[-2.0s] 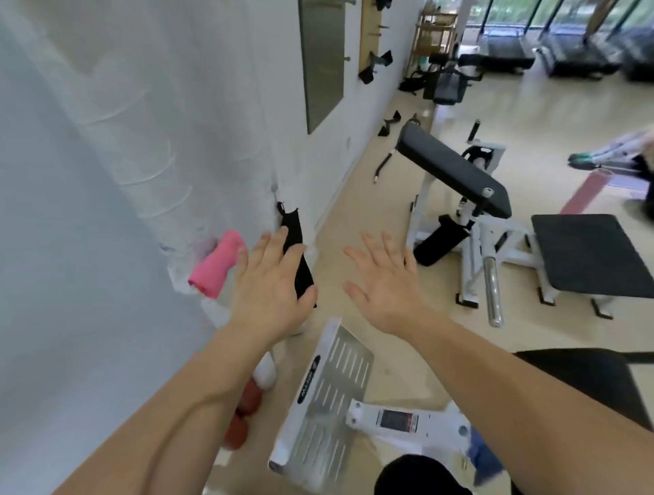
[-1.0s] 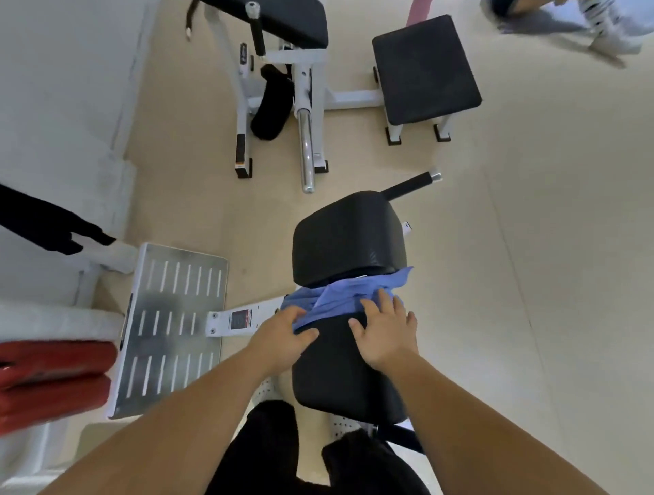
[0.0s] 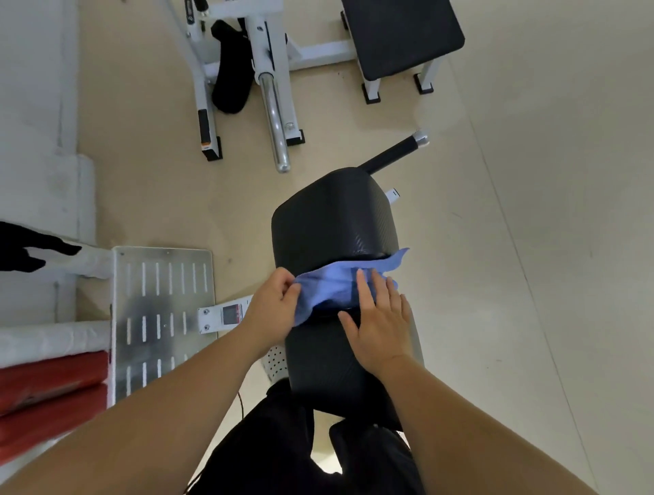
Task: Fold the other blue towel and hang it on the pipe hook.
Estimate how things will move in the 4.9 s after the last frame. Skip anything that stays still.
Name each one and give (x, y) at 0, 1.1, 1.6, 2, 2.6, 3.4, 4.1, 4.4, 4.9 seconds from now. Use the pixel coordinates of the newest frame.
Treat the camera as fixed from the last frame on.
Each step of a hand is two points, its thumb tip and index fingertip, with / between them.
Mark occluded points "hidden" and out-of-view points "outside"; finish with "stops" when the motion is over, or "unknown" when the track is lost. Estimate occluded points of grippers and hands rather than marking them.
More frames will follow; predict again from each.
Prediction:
blue towel: (335, 286) outside outside outside outside outside outside outside outside
left hand: (294, 282)/(295, 291) outside outside outside outside outside outside outside outside
right hand: (344, 311)/(363, 274) outside outside outside outside outside outside outside outside

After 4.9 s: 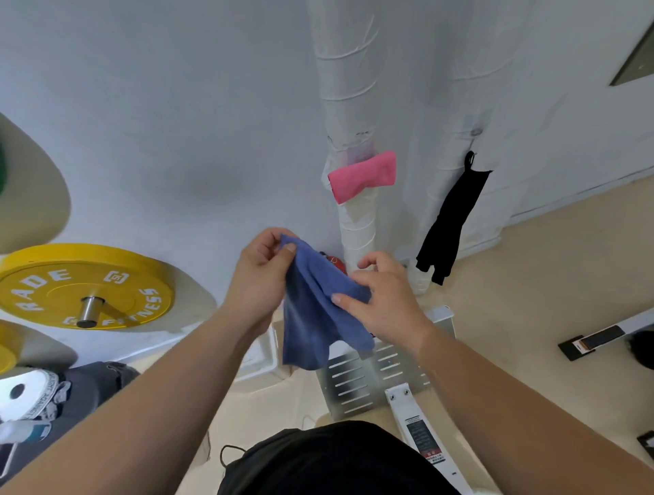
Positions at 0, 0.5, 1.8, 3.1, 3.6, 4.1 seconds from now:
blue towel: (315, 304) (299, 296) (328, 322) (361, 290) (372, 290) (334, 261)
left hand: (290, 246)/(300, 245) (218, 235)/(232, 237) (314, 276)/(337, 272) (328, 233)/(339, 220) (348, 248)/(385, 251) (303, 229)/(345, 214)
right hand: (335, 297)/(350, 299) (379, 297)/(393, 303) (327, 284)/(331, 281) (390, 197)/(393, 192) (398, 200)/(405, 192) (361, 300)/(351, 282)

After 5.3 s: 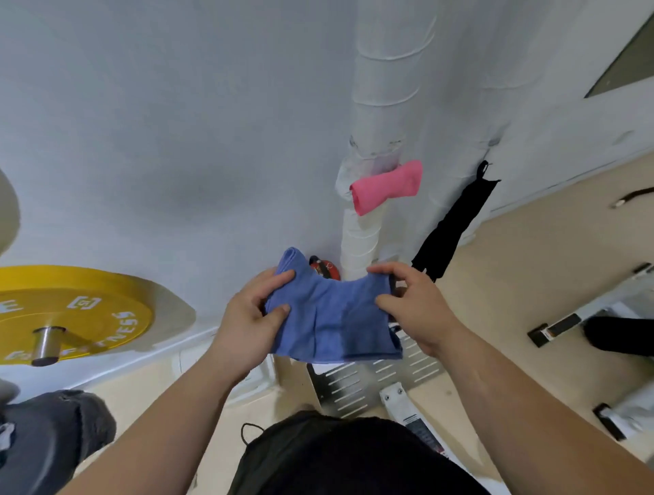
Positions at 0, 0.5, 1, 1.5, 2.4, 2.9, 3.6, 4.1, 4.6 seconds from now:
blue towel: (333, 316) (272, 274) (258, 283) (285, 214) outside hidden hidden hidden hidden
left hand: (284, 306)/(294, 272) (280, 295)/(277, 252) (235, 262)/(247, 220) (243, 205)/(227, 168) unknown
right hand: (380, 301)/(367, 270) (274, 263)/(273, 236) (264, 249)/(261, 193) (311, 196)/(304, 164) unknown

